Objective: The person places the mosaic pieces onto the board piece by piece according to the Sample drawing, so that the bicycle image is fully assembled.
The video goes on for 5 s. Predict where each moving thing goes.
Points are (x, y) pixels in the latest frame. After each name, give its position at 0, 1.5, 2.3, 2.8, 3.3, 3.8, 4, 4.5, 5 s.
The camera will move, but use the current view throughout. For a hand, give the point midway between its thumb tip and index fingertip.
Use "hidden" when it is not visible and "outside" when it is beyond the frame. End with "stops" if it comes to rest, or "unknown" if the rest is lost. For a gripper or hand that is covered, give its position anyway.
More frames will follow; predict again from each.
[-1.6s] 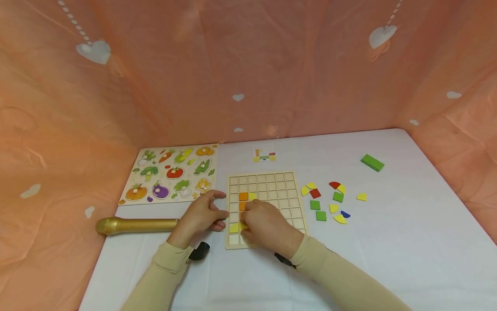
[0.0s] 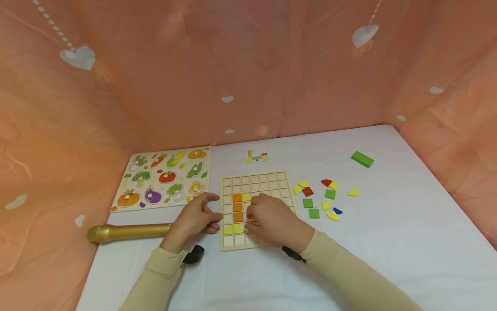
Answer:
yellow quarter-circle tile: (332, 216) (322, 217) (237, 236) (228, 238) stops
right hand: (247, 226) (322, 220) (240, 237) (233, 241) (231, 241) (231, 241) (231, 240) (280, 211) (334, 197)

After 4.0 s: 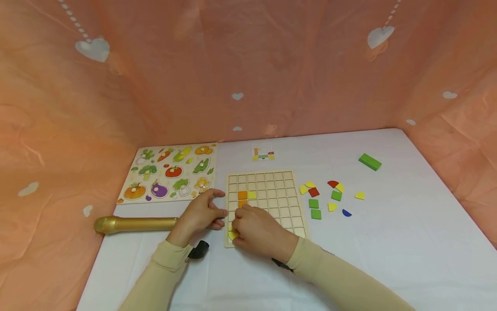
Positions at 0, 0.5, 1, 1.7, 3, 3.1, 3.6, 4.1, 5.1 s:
yellow quarter-circle tile: (340, 187) (340, 187) (340, 187) (340, 188) (339, 189) (340, 189) (341, 192) (331, 193) (245, 234)
right hand: (236, 238) (285, 211) (341, 199) (342, 191) (338, 192) (338, 191) (341, 193) (329, 197) (244, 235)

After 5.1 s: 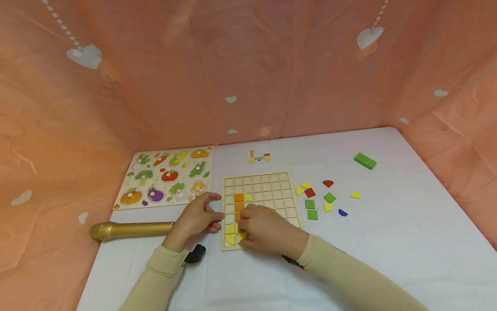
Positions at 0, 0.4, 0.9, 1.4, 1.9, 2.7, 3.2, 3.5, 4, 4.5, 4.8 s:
green square tile: (310, 204) (310, 204) (310, 204) (310, 204) (310, 204) (310, 204) (310, 203) (310, 204) (282, 209) (253, 225) (251, 227)
right hand: (241, 237) (240, 239) (240, 237) (252, 223) (292, 198) (310, 204) (310, 206) (309, 206) (281, 212) (252, 227) (251, 229)

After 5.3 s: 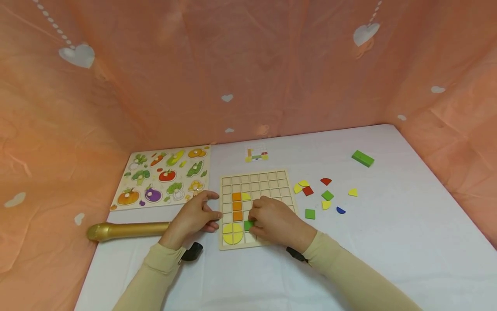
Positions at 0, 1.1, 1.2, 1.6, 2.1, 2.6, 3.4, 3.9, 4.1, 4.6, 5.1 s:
green square tile: (328, 195) (328, 195) (328, 195) (329, 195) (329, 193) (327, 193) (272, 210) (261, 223) stops
right hand: (248, 228) (269, 212) (282, 208) (321, 199) (328, 198) (327, 197) (274, 212) (260, 224) stops

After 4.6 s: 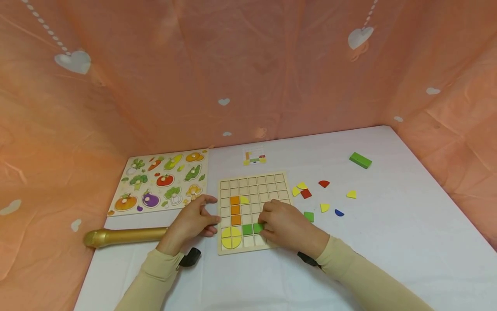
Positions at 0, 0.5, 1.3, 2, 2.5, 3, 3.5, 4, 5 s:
green square tile: (309, 216) (309, 216) (309, 216) (309, 215) (309, 215) (286, 217) (269, 225) stops
right hand: (258, 228) (258, 228) (300, 219) (307, 220) (307, 218) (285, 219) (266, 227) stops

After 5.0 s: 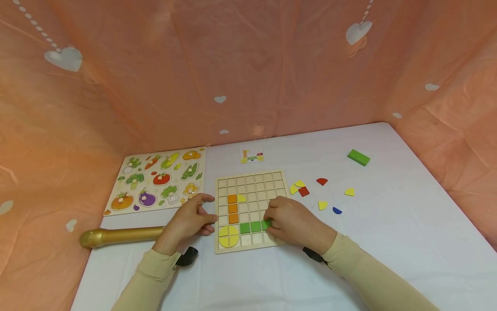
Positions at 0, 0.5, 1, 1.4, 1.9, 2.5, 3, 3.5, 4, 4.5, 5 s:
red quarter-circle tile: (322, 181) (322, 181) (322, 181) (322, 181) (322, 181) (321, 181) (318, 183) (284, 202) (275, 213) stops
right hand: (265, 226) (265, 226) (274, 215) (314, 191) (323, 185) (321, 184) (318, 185) (285, 203) (275, 214) stops

